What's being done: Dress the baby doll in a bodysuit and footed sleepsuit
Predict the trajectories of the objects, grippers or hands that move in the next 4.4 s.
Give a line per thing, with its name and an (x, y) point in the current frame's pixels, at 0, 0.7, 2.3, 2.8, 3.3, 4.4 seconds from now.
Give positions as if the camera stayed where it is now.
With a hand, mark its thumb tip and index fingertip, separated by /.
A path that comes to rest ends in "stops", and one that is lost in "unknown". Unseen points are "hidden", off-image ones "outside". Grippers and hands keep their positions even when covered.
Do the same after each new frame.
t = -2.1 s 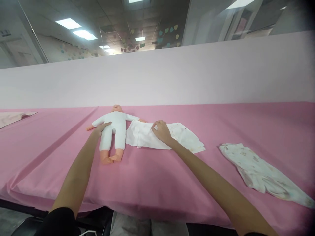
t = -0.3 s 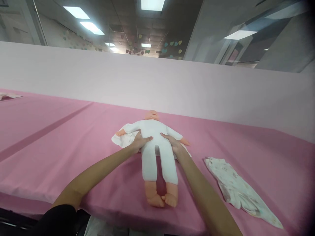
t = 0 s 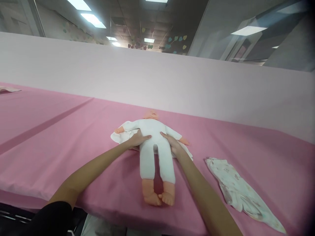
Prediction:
white long-sleeved baby top: (129, 136) (134, 141) (132, 137) (133, 134) (138, 133) (146, 125)
left hand: (152, 136)/(146, 133) (128, 124)/(126, 124) (119, 121)/(120, 120) (130, 120)/(131, 119) (146, 124)/(148, 121) (134, 120)/(135, 122)
right hand: (159, 134)/(159, 135) (125, 129)/(125, 126) (127, 123)/(127, 121) (130, 126)/(130, 127) (142, 114)/(142, 117) (159, 117)/(158, 118)

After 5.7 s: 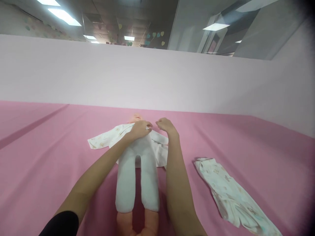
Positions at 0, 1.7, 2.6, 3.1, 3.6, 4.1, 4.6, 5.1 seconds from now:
left hand: (150, 129)/(153, 127) (159, 127)/(158, 117) (154, 129)/(160, 121) (152, 131)/(155, 127) (164, 130)/(164, 123) (157, 132)/(162, 130) stops

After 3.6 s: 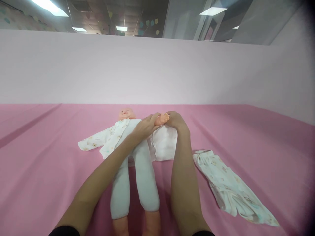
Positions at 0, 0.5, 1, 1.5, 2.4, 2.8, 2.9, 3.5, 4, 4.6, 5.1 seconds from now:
white long-sleeved baby top: (121, 133) (120, 133) (120, 133) (120, 133) (119, 133) (119, 133) (119, 133) (119, 133) (143, 127) (145, 129) (139, 125)
left hand: (160, 125)/(160, 118) (153, 127)/(159, 125) (153, 127)/(158, 125) (155, 128)/(160, 125) (155, 129)/(159, 126) (155, 128)/(157, 125) (155, 129)/(157, 125) (151, 130)/(153, 128) (137, 118)/(139, 123) (143, 125)/(143, 120) (131, 116)/(133, 114)
right hand: (165, 122)/(163, 119) (168, 124)/(167, 119) (170, 127)/(167, 120) (166, 123)/(163, 117) (164, 124)/(162, 119) (165, 128)/(161, 123) (164, 127)/(160, 122) (155, 121)/(151, 117) (147, 124)/(139, 119) (158, 128)/(158, 127) (150, 125)/(149, 126)

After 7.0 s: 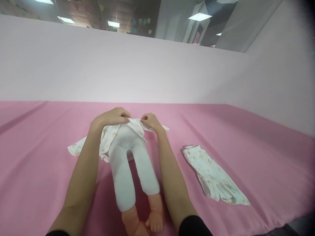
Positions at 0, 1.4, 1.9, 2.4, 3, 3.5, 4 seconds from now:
white long-sleeved baby top: (132, 127) (122, 127) (127, 127) (122, 127) (119, 133) stops
white patterned baby pants: (212, 176) (212, 176) (212, 176) (212, 176) (192, 157) (175, 141) (64, 154)
left hand: (128, 122)/(131, 125) (120, 126)/(121, 124) (125, 128)/(126, 126) (122, 141)/(130, 136) (120, 164)/(127, 157) (119, 165)/(126, 158) (59, 86)/(88, 96)
right hand: (142, 121)/(141, 122) (125, 123)/(124, 119) (127, 122)/(127, 123) (131, 142)/(131, 147) unknown

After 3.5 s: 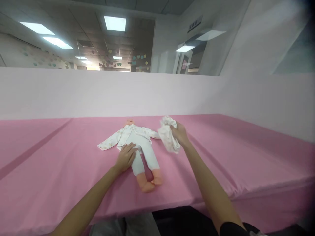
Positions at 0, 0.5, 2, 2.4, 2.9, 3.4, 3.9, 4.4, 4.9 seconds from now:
white patterned baby pants: (168, 134) (127, 123) (128, 136) (132, 130) (140, 135) (133, 140) (127, 150) (132, 145) (131, 142)
left hand: (135, 153)/(139, 149) (115, 106)/(122, 109) (133, 112)/(128, 120) (119, 110)/(113, 116) (132, 113)/(132, 111) (131, 113)/(131, 112) (129, 119)/(129, 122) (134, 138)/(134, 136) (127, 126)/(132, 127)
right hand: (171, 126)/(169, 125) (131, 113)/(130, 111) (128, 121)/(128, 117) (147, 114)/(148, 113) (155, 114)/(154, 111) (132, 116)/(130, 113) (123, 144)/(125, 142) (136, 125)/(134, 126) (130, 129)/(132, 128)

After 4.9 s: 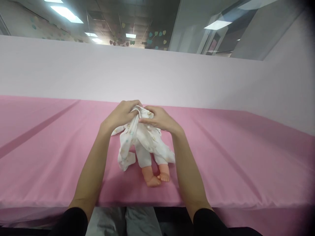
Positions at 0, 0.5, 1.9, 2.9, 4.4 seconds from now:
white patterned baby pants: (140, 133) (143, 135) (140, 127) (141, 126) (147, 125)
left hand: (136, 112)/(141, 114) (142, 114)/(138, 119) (139, 108)/(135, 113) (140, 118)/(140, 112) (149, 121)/(149, 113)
right hand: (139, 117)/(141, 116) (141, 116)/(141, 114) (144, 106)/(146, 106) (140, 107)/(140, 104) (147, 108)/(142, 106)

